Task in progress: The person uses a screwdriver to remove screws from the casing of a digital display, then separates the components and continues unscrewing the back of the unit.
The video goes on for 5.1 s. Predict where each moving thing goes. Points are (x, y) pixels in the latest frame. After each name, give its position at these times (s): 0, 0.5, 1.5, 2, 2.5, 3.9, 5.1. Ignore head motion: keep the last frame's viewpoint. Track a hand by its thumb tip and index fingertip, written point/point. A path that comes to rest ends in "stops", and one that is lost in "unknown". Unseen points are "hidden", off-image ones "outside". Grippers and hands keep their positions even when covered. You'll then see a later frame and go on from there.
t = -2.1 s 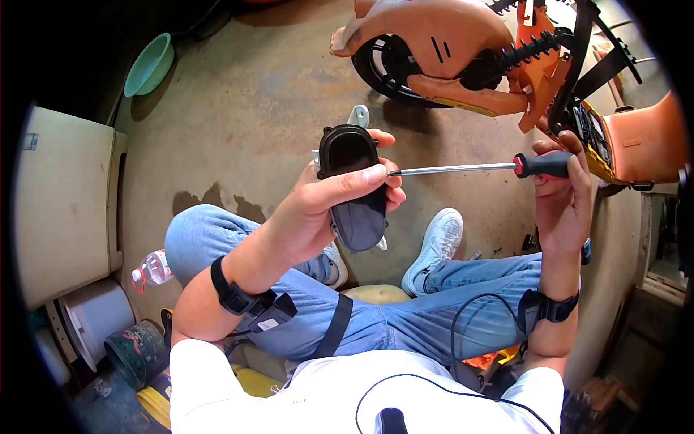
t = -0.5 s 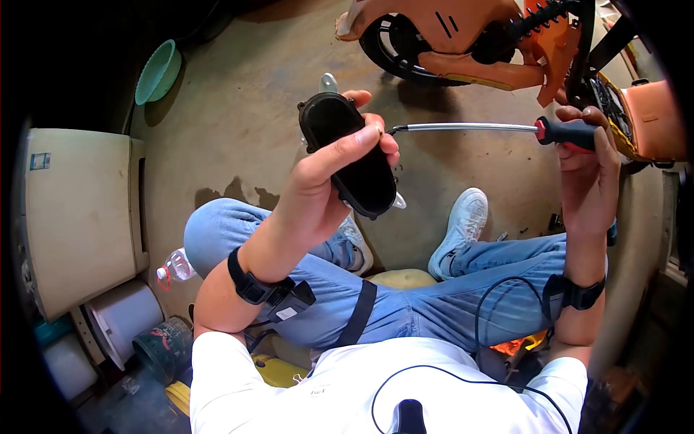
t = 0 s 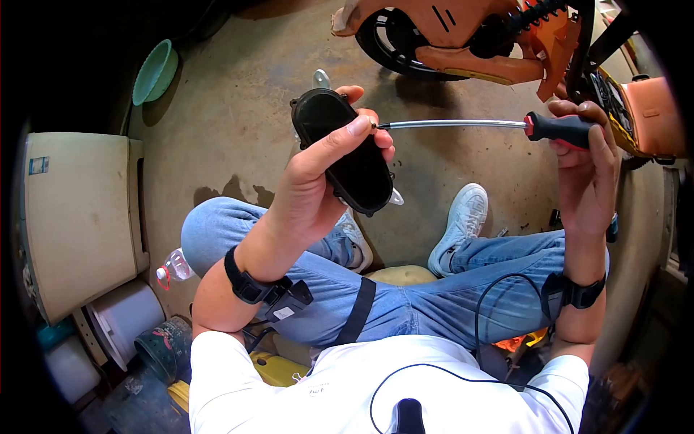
black oval digital display unit with metal bracket: (345, 155) (343, 154) (331, 136) (349, 140) (350, 139) (345, 129) (351, 129)
screwdriver with red and black handle: (520, 125) (517, 123) (534, 113) (517, 128) (510, 129) (484, 127) (480, 128)
left hand: (360, 118)/(359, 87) (360, 116)/(358, 87) (362, 115)/(350, 84) (385, 132)/(380, 101) (388, 133)/(379, 101) (372, 133)/(352, 102) (379, 137)/(366, 109)
right hand: (601, 126)/(577, 97) (599, 127)/(575, 96) (599, 135)/(585, 99) (592, 152)/(578, 108) (588, 150)/(572, 106) (572, 126)/(544, 94) (559, 130)/(542, 97)

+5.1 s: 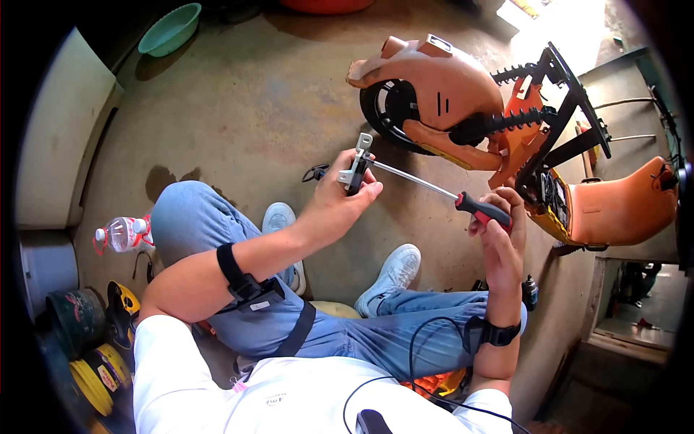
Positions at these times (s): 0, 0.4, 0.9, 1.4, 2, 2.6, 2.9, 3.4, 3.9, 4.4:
right hand: (507, 209)/(500, 187) (499, 216)/(503, 184) (503, 207)/(493, 193) (507, 208)/(497, 198) (508, 202)/(495, 184) (512, 206)/(495, 190) (508, 205)/(496, 188) (504, 209)/(500, 193) (499, 209)/(495, 192) (499, 211)/(488, 200)

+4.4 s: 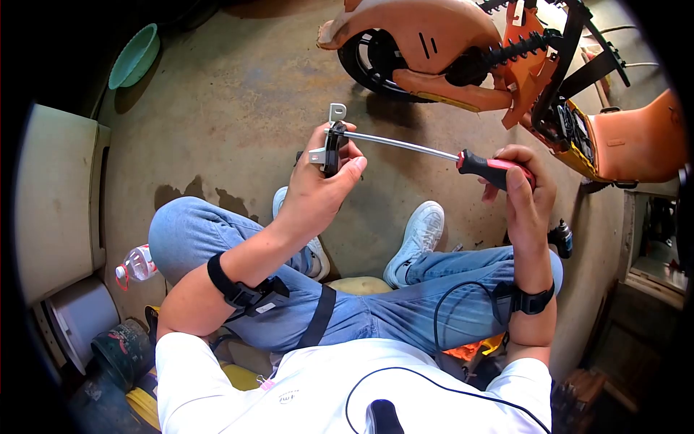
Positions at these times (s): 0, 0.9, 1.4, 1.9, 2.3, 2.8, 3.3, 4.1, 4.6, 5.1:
black oval digital display unit with metal bracket: (333, 150) (338, 155) (344, 156) (338, 152) (339, 182) (335, 203) (335, 201) (336, 213) (334, 203) (341, 203)
screwdriver with red and black handle: (453, 158) (476, 161) (472, 162) (470, 158) (476, 164) (471, 180) (472, 177) (475, 183) stops
left hand: (363, 158)/(356, 129) (356, 154)/(363, 113) (362, 159)/(369, 120) (369, 166)/(353, 112) (359, 170)/(358, 111) (341, 173)/(352, 121) (339, 172)/(349, 117) (347, 179)/(362, 133) (347, 176)/(359, 125) (348, 177)/(363, 122)
right hand: (512, 165)/(497, 151) (530, 177)/(527, 162) (524, 178)/(522, 162) (521, 183)/(527, 147) (554, 160)/(526, 138) (550, 163)/(514, 144) (544, 167)/(512, 138) (554, 172)/(521, 143) (557, 170)/(527, 140) (558, 168)/(527, 143)

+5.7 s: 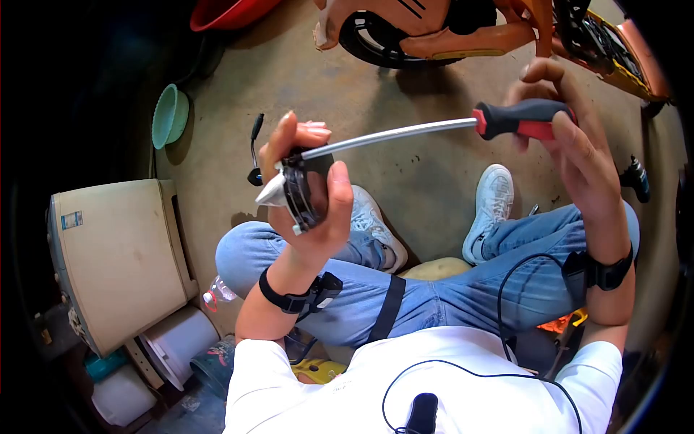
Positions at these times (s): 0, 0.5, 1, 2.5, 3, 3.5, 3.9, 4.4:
black oval digital display unit with metal bracket: (305, 191) (314, 173) (317, 167) (337, 143) (282, 149) (283, 148) (280, 149) (272, 153)
screwdriver with red and black handle: (466, 123) (466, 111) (465, 110) (458, 119) (443, 135) (411, 169) (413, 169) (430, 120)
left hand: (339, 165)/(286, 112) (348, 161)/(302, 103) (351, 159)/(310, 102) (350, 167)/(349, 117) (300, 148)/(297, 147) (305, 152)/(303, 153) (304, 148)/(302, 153) (275, 134)/(286, 123)
right hand: (572, 103)/(524, 77) (573, 84)/(533, 62) (576, 93)/(538, 73) (512, 118)/(490, 110) (450, 131)/(453, 123) (413, 169)/(419, 157) (416, 169)/(423, 157) (459, 115)/(455, 107)

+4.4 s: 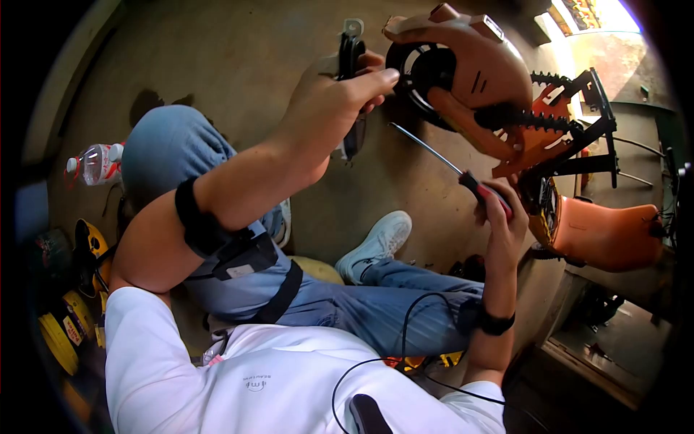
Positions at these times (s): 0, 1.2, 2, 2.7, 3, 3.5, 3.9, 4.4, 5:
black oval digital display unit with metal bracket: (350, 74) (377, 105) (382, 87) (378, 92) (386, 103) (397, 119) (397, 121) (395, 108) (382, 110)
screwdriver with red and black handle: (460, 174) (490, 186) (489, 183) (489, 184) (503, 182) (490, 197) (484, 193) (476, 189) (462, 182)
left hand: (398, 73)/(389, 67) (415, 94)/(414, 86) (416, 100)/(422, 80) (415, 102)/(419, 80) (423, 118)/(413, 73) (425, 147)/(432, 117) (424, 152)/(436, 119) (412, 144)/(425, 88) (400, 144)/(403, 77)
right hand: (488, 192)/(482, 182) (532, 219)/(515, 194) (519, 218)/(523, 194) (522, 220)/(522, 195) (532, 223)/(531, 196) (530, 227)/(523, 201) unknown

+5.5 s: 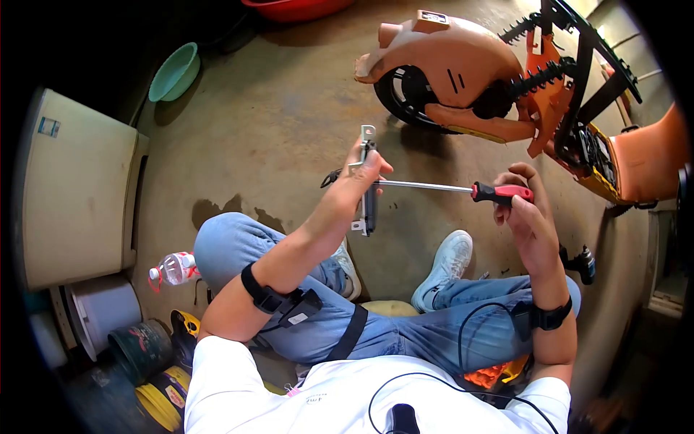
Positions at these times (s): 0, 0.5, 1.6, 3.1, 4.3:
black oval digital display unit with metal bracket: (370, 187) (366, 155) (355, 187) (366, 196) (369, 200)
screwdriver with red and black handle: (468, 190) (471, 186) (450, 195) (457, 203) (461, 203)
left hand: (369, 148)/(386, 157) (365, 156)/(357, 134) (355, 154)/(372, 172) (368, 159)/(383, 179) (372, 160)/(389, 181)
right hand: (524, 186)/(514, 166) (526, 180)/(510, 166) (511, 181)/(496, 176) (503, 198)/(496, 185) (506, 207)/(502, 186)

